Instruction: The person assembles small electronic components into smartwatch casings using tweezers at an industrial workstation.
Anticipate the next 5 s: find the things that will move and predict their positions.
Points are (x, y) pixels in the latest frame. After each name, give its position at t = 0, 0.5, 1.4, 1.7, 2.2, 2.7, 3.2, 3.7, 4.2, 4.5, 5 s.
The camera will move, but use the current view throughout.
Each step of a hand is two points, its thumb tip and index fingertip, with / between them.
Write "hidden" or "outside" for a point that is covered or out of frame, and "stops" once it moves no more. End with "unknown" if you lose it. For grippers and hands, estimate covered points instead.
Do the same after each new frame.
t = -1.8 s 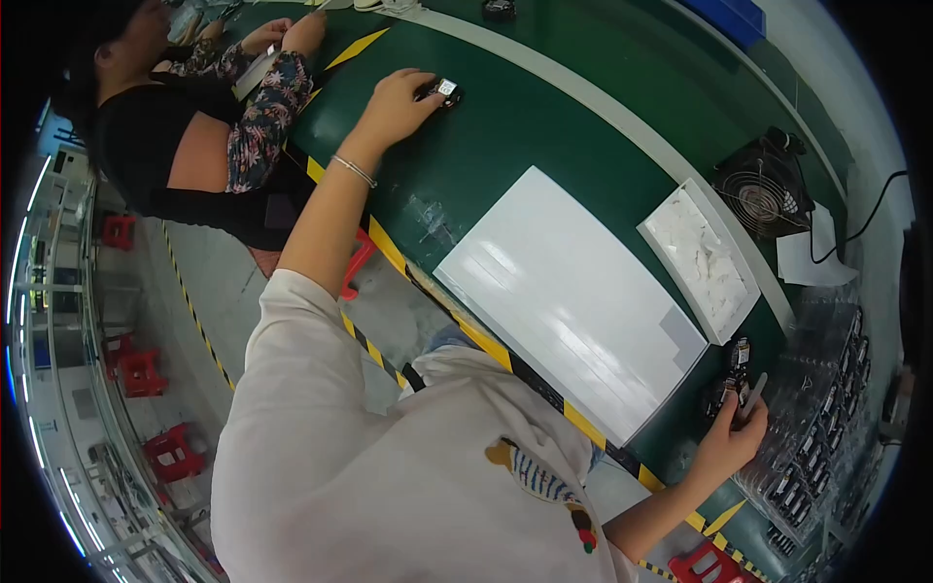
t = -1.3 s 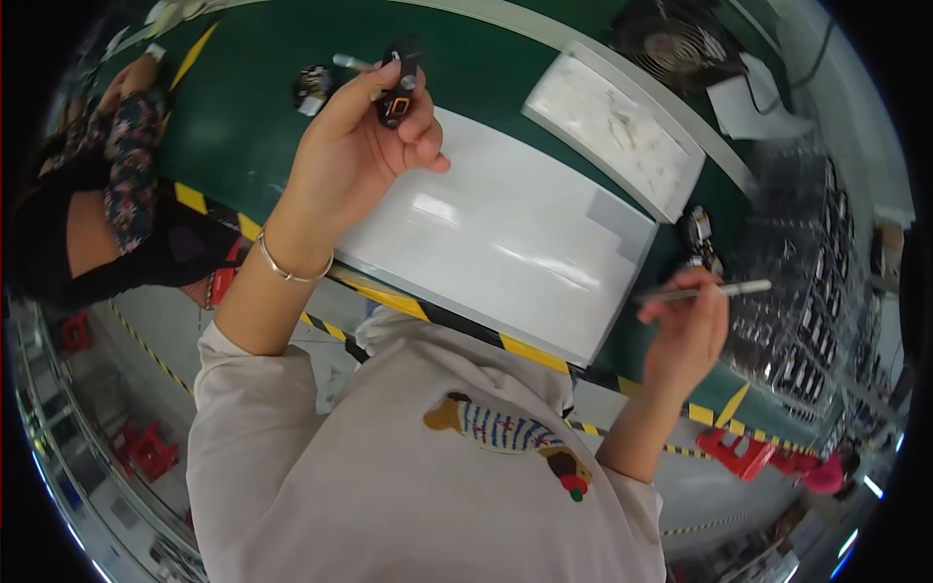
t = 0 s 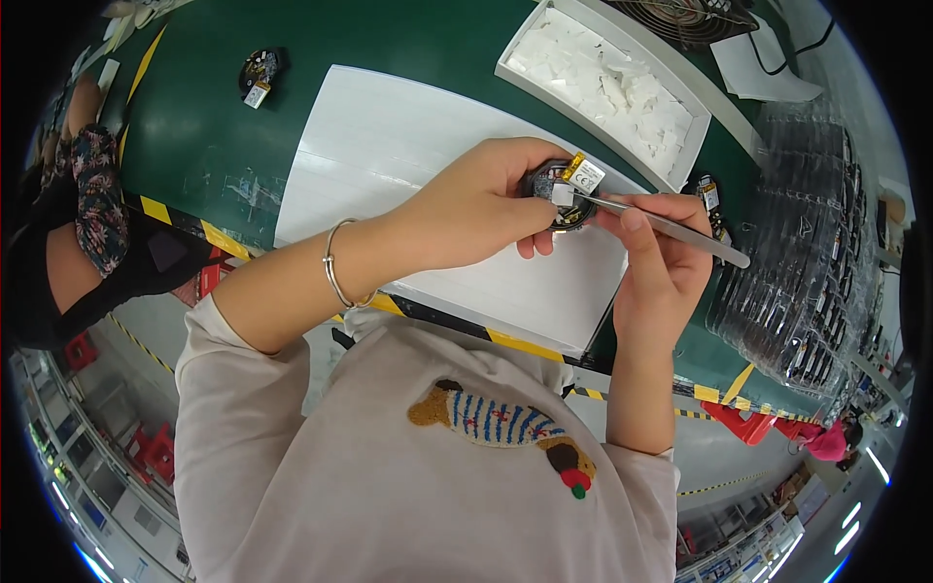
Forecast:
metal tweezers: (668, 227) (649, 268) (663, 250) (656, 244) (724, 129) (641, 208) (625, 215) (644, 242) (578, 358) (583, 335) (617, 322)
black smartwatch casing with battery: (561, 194) (551, 188) (565, 189) (564, 188) (562, 189) (551, 169) (548, 164) (562, 242) (542, 342) (551, 323) (712, 265)
left hand: (557, 211)/(582, 189) (557, 191)/(568, 192) (546, 188)/(587, 183) (545, 188)/(585, 180) (542, 174)/(584, 173) (541, 160)/(569, 161) (535, 183)/(570, 148) (542, 261)/(541, 233) (524, 356)/(517, 338) (552, 347)/(579, 307) (693, 280)/(706, 236)
right hand: (630, 212)/(639, 201) (608, 240)/(627, 227) (622, 232)/(641, 217) (629, 233)/(646, 220) (676, 124)/(663, 98) (573, 184)/(592, 181) (558, 176)/(573, 180) (564, 254)/(592, 252) (542, 347)/(570, 353) (555, 331)/(584, 340) (633, 311)/(649, 281)

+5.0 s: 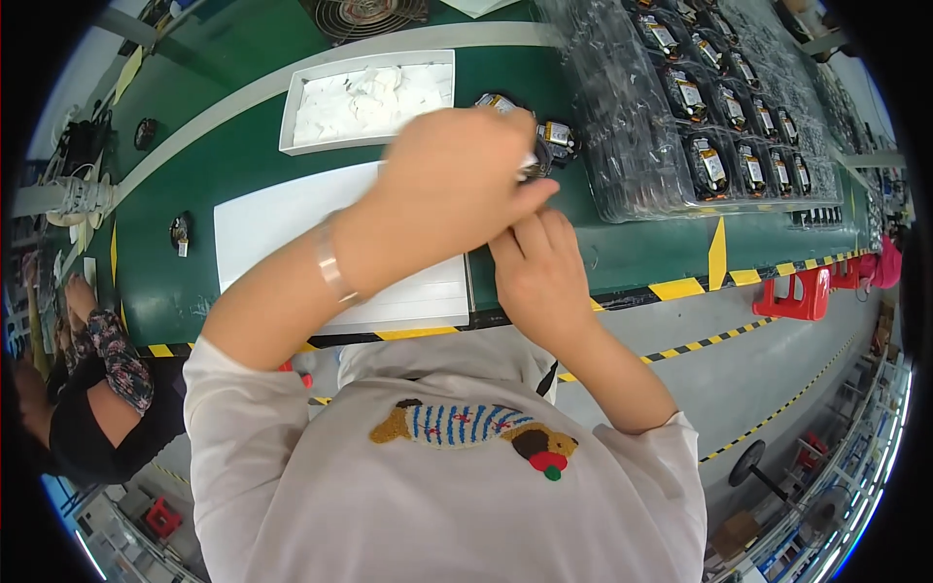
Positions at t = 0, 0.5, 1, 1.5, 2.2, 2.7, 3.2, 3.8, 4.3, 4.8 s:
metal tweezers: (471, 269) (511, 248) stops
black smartwatch casing with battery: (532, 160) (527, 187) (437, 200) (375, 205) (371, 199) (362, 202) (345, 210) (748, 3) (750, 26) outside
stack of black smartwatch casings: (536, 131) (536, 131) (503, 124) (518, 104) (531, 105) (528, 127) (698, 88) (822, 88) (808, 89) (793, 70)
left hand: (524, 187)/(501, 142) (506, 218)/(507, 176) (438, 228)/(432, 177) (367, 233)/(360, 176) (371, 230)/(358, 170) (363, 233)/(354, 168) (352, 238)/(346, 175) (753, 40)/outside (752, 47)/(738, 9) (742, 13)/outside
right hand: (506, 252)/(495, 217) (557, 189)/(549, 136) (501, 147)/(526, 113) (507, 117)/(503, 78) (514, 118)/(529, 77) (549, 132)/(500, 77) (521, 167)/(489, 141) (823, 113)/(817, 67) (807, 110)/(799, 68) (789, 76)/(783, 51)

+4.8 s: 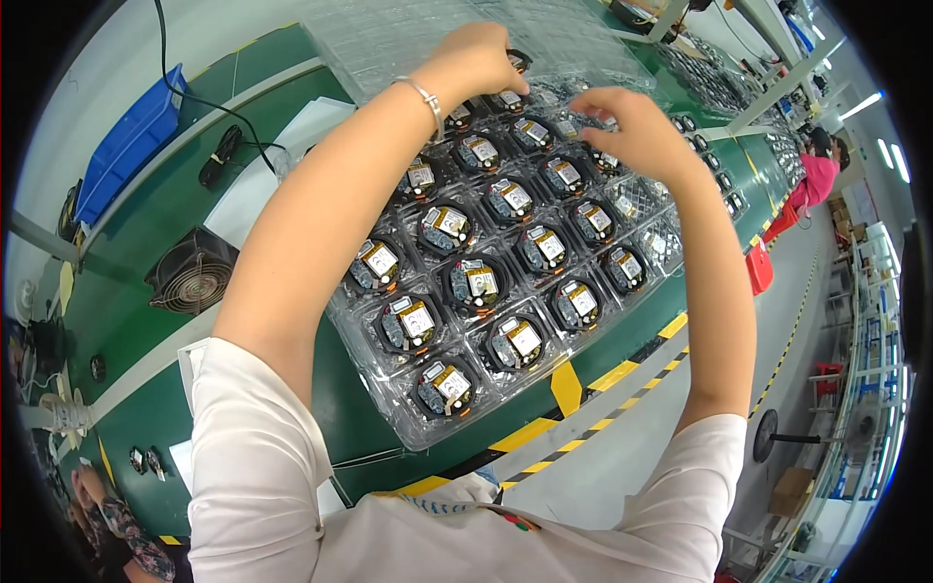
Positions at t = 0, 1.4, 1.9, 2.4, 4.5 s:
metal tweezers: (364, 459) (364, 459) (364, 459) (364, 459) (344, 448)
left hand: (524, 89)/(500, 60) (440, 389)/(461, 331) (442, 324)/(466, 276) (474, 298)/(490, 230) outside
right hand: (592, 138)/(579, 109) (634, 182)/(594, 137) (625, 188)/(596, 147) (462, 396)/(467, 359) (368, 459)/(357, 454)

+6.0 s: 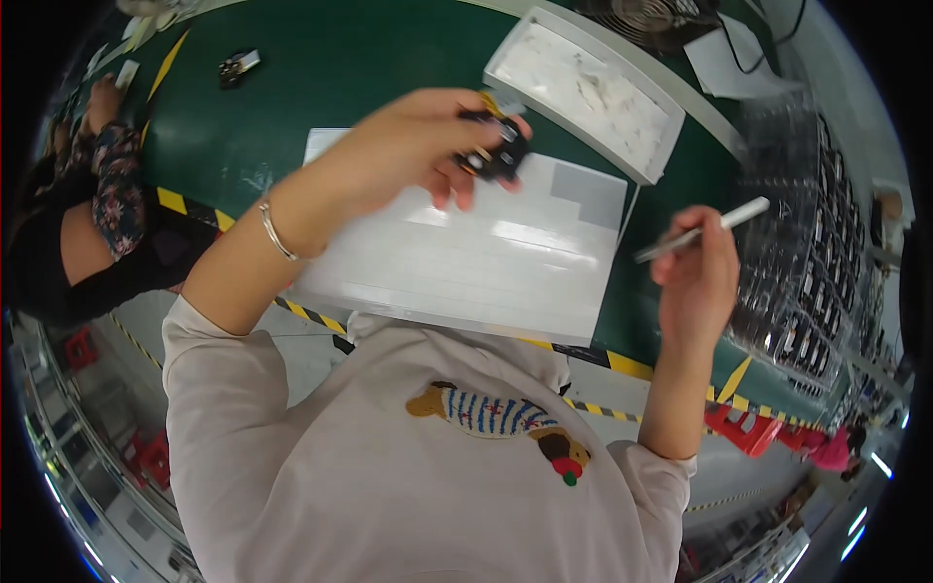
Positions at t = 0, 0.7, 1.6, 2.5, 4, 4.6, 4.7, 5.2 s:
metal tweezers: (703, 230) (659, 227) (659, 184) hidden (695, 175) (592, 206) (601, 191) (615, 210)
black smartwatch casing with battery: (491, 143) (552, 170) (556, 164) (562, 189) (559, 165) (557, 185) (550, 175) (556, 165)
left hand: (490, 118)/(508, 123) (566, 149)/(574, 159) (554, 175)/(568, 149) (554, 206)/(579, 180) (548, 149)/(579, 156) (556, 174)/(572, 184) (556, 169)/(573, 174) (553, 157)/(577, 154)
right hand: (708, 226)/(684, 220) (654, 225)/(654, 212) (680, 192)/(664, 163) unknown

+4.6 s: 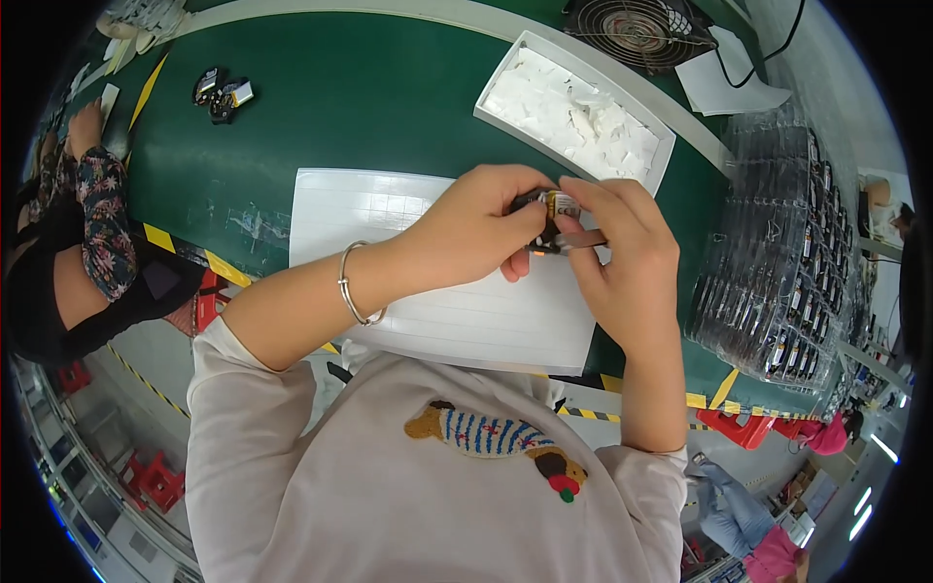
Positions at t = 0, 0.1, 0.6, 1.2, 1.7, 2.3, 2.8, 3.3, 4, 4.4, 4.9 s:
metal tweezers: (580, 239) (588, 222) (603, 239) (616, 210) (618, 215) (602, 213) (691, 257) (669, 277) (652, 235) (653, 215) (634, 256)
black smartwatch casing with battery: (545, 220) (538, 209) (545, 198) (550, 215) (555, 227) (554, 209) (661, 256) stops
black smartwatch casing with battery: (226, 102) (226, 102) (226, 102) (226, 102) (226, 102) (226, 102) (230, 99) (383, 93) (535, 185) (545, 179) (534, 191)
left hand: (544, 210)/(560, 217) (544, 204)/(561, 207) (541, 193)/(565, 186) (535, 223)/(559, 198) (543, 243)/(539, 228) (557, 236)/(551, 204) (218, 88)/(227, 66) (361, 89)/(391, 64) (529, 165)/(556, 159) (535, 188)/(558, 170) (540, 191)/(540, 196)
right hand: (573, 226)/(564, 194) (575, 224)/(578, 199) (568, 219)/(577, 216) (566, 218)/(585, 214) (557, 227)/(583, 229) (566, 219)/(588, 237) (680, 257)/(689, 249) (688, 265)/(658, 262) (645, 230)/(645, 217) (638, 206)/(645, 192) (609, 239)/(622, 224)

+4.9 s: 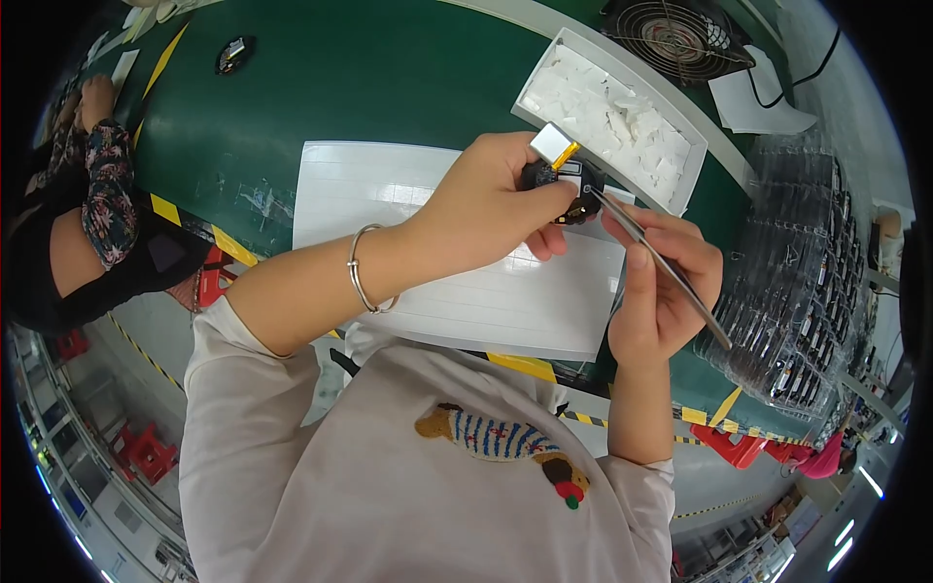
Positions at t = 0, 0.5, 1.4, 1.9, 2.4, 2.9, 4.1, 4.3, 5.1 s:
metal tweezers: (662, 267) (656, 259) (749, 181) (642, 192) (644, 197) (627, 194) (605, 190) (596, 176) (715, 251)
black smartwatch casing with battery: (563, 189) (558, 189) (571, 198) (585, 209) (581, 192) (581, 179) (558, 204) (553, 192) (680, 258)
left hand: (570, 191)/(569, 195) (573, 197)/(580, 192) (562, 188)/(574, 202) (580, 205)/(598, 207) (576, 191)/(593, 189) (565, 188)/(599, 163) (562, 220)/(544, 210) (558, 208)/(549, 192) (279, 52)/(275, 47)
right hand: (638, 246)/(652, 232) (633, 243)/(650, 229) (706, 162)/(708, 155) (607, 219)/(607, 205) (602, 197)/(617, 214) (581, 189)/(616, 203) (568, 206)/(573, 218) (568, 191)/(578, 208) (707, 262)/(710, 262)

